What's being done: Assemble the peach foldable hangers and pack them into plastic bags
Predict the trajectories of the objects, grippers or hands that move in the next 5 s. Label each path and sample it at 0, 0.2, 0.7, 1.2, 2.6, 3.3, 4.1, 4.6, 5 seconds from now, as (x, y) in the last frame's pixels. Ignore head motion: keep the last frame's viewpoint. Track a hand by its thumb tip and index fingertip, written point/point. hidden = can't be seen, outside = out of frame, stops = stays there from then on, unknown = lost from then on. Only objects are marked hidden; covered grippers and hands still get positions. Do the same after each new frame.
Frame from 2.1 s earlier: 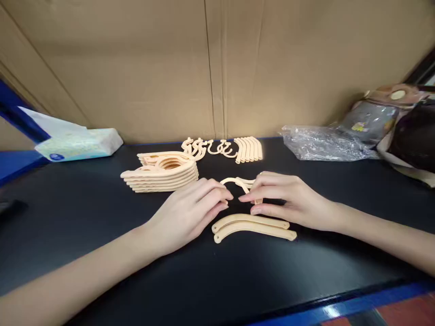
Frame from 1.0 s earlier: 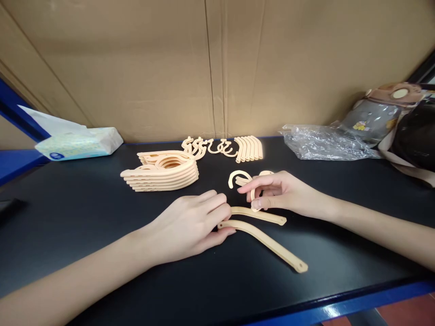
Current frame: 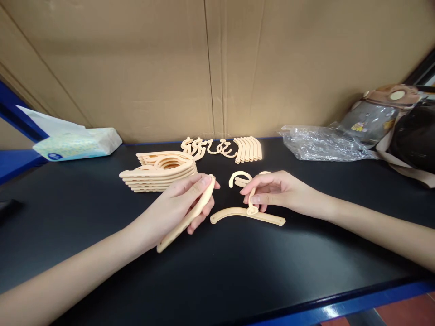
peach hanger hook: (250, 179) (250, 177) (250, 177) (251, 175) (256, 169) (257, 170) (261, 168) (261, 168) (259, 171)
peach curved hanger arm: (190, 216) (194, 205) (203, 209) (205, 212) (210, 204) stops
left hand: (215, 174)/(218, 191) (224, 193)/(223, 198) (226, 206)/(205, 215) (218, 214)/(230, 211) (226, 209)/(240, 197) stops
right hand: (251, 203)/(244, 199) (250, 201)/(250, 202) (249, 202)/(246, 202) (250, 202)/(253, 201) (250, 194)/(248, 194) (248, 194)/(246, 196) stops

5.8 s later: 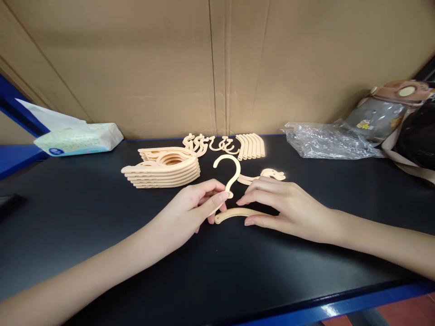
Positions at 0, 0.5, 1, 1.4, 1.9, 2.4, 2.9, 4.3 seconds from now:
peach hanger hook: (237, 165) (231, 166) (234, 167) (233, 171) (235, 174) (237, 178) stops
peach curved hanger arm: (197, 216) (197, 219) (197, 221) (195, 221) (195, 222) (194, 226) stops
peach curved hanger arm: (250, 213) (254, 204) (258, 213) (258, 214) (255, 211) (251, 216) (254, 222) (259, 218)
left hand: (233, 194)/(230, 207) (231, 195)/(229, 204) (235, 195)/(229, 210) (228, 194)/(232, 202) (232, 196)/(232, 210) (235, 202)/(235, 211) (237, 208)/(232, 217) (232, 205)/(234, 218)
right hand: (247, 223)/(239, 207) (252, 204)/(251, 208) (251, 220)/(258, 213) (250, 223)/(255, 211) (249, 214)/(252, 202) (247, 219)/(242, 205) (248, 227)/(241, 211) (248, 224)/(242, 222)

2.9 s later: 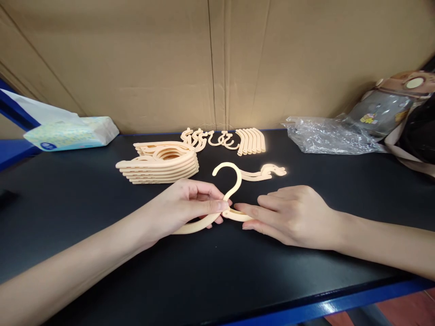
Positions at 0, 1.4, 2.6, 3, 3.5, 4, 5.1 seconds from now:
peach hanger hook: (237, 172) (239, 174) (241, 176) (243, 182) (249, 193) (252, 195) (259, 195)
peach curved hanger arm: (194, 226) (193, 223) (202, 215) (231, 228) (250, 215) (255, 213) (262, 214)
peach curved hanger arm: (253, 218) (258, 214) (250, 188) (256, 185) (252, 184) (259, 187) (265, 188)
small peach hanger clip: (262, 173) (262, 173) hidden hidden hidden (263, 173) (266, 164)
left hand: (236, 204)/(231, 214) (231, 202)/(233, 215) (235, 221)/(230, 209) (239, 239)/(245, 218) (232, 218)/(239, 211) (228, 210)/(240, 204) (234, 225)/(245, 209)
right hand: (247, 223)/(240, 207) (248, 220)/(241, 218) (255, 197)/(245, 188) (254, 193)/(254, 194) (261, 185)/(251, 185) (270, 174)/(264, 174) (274, 167)/(280, 173)

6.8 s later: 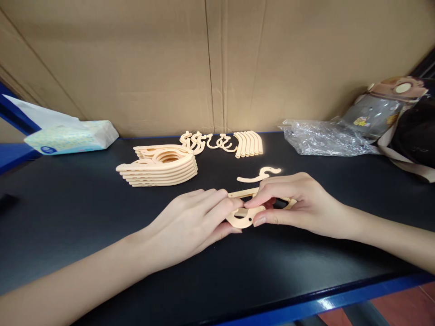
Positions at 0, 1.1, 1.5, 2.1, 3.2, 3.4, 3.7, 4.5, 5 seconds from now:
peach hanger hook: (257, 195) (250, 184) (249, 174) (248, 177) (249, 174) (248, 174) (248, 175) (248, 182) (248, 180)
peach curved hanger arm: (250, 213) (258, 213) (258, 204) (258, 204) (254, 206) (255, 207) stops
peach curved hanger arm: (256, 191) (250, 176) (251, 166) (253, 167) (252, 163) (252, 164) (252, 164) (252, 173) (252, 171)
small peach hanger clip: (243, 222) (220, 198) (218, 208) (219, 209) (219, 213) (220, 214) (220, 215) hidden hidden
left hand: (240, 224)/(236, 211) (219, 203)/(211, 214) (216, 212)/(207, 223) (216, 215)/(216, 223) (234, 222)/(212, 222) (233, 217)/(214, 223) (233, 217)/(216, 223) (232, 219)/(212, 223) (232, 217)/(213, 220)
right hand: (256, 225)/(247, 214) (256, 214)/(262, 216) (256, 203)/(256, 207) (250, 209)/(255, 205) (249, 210)/(239, 198) (249, 209)/(241, 202) (248, 210)/(242, 204) (248, 218)/(244, 210) (249, 214)/(244, 208)

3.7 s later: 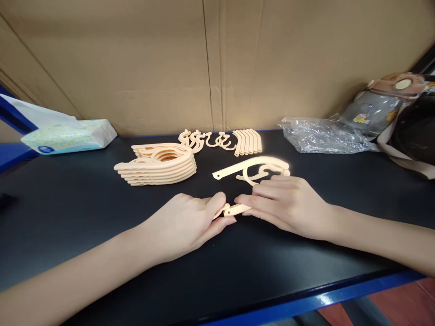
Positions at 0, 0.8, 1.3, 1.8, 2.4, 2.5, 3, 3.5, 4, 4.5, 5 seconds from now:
peach hanger hook: (246, 173) (246, 180) (247, 178) (245, 177) (245, 178) (246, 175) (249, 177) (253, 176) (249, 179) (256, 177) (257, 175)
peach curved hanger arm: (253, 206) (253, 210) (254, 208) (252, 209) (252, 207) (252, 205) (259, 204) (261, 205) (261, 210) stops
peach curved hanger arm: (250, 162) (250, 171) (251, 169) (249, 168) (249, 168) (250, 166) (252, 171) (254, 169) (252, 172) (258, 168) (261, 167)
left hand: (231, 215)/(215, 222) (230, 218)/(210, 222) (231, 215)/(211, 218) (228, 217)/(212, 223) (228, 215)/(211, 222) (228, 211)/(212, 219) (229, 211)/(220, 217) (223, 211)/(219, 219) (223, 216)/(224, 224) (224, 216)/(224, 226) (229, 219)/(221, 224)
right hand: (247, 208)/(241, 202) (246, 216)/(242, 208) (247, 212)/(243, 207) (248, 214)/(240, 207) (247, 212)/(241, 208) (248, 211)/(235, 205) (238, 214)/(241, 211) (237, 220)/(243, 217) (240, 231)/(246, 221) (238, 226)/(248, 226) (241, 228)/(247, 219)

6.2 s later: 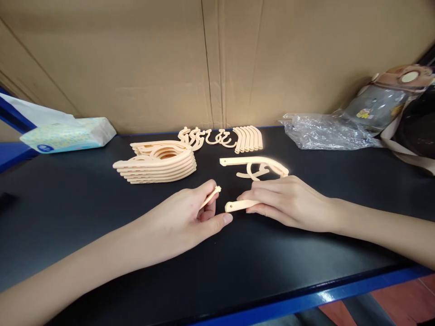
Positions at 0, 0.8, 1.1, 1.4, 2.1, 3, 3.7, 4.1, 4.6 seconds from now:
peach hanger hook: (249, 169) (255, 172) (256, 173) (254, 173) (253, 175) (250, 180) stops
peach curved hanger arm: (254, 159) (259, 163) (259, 165) (258, 164) (256, 163) (255, 169) stops
small peach hanger clip: (209, 197) (217, 197) (216, 198) (224, 197) (222, 209) (225, 210) (224, 213) (224, 214) hidden
left hand: (230, 213)/(208, 214) (229, 199)/(219, 211) (226, 196)/(216, 209) (228, 200)/(224, 211) (234, 211)/(216, 215) (231, 211)/(212, 216) (231, 212)/(214, 213) (236, 226)/(218, 219) (239, 221)/(219, 220)
right hand: (251, 210)/(241, 204) (249, 207)/(232, 196) (249, 207)/(232, 197) (251, 205)/(240, 201) (248, 210)/(239, 203) (247, 211)/(240, 207) (247, 215)/(238, 214) (248, 215)/(238, 212) (248, 213)/(238, 209)

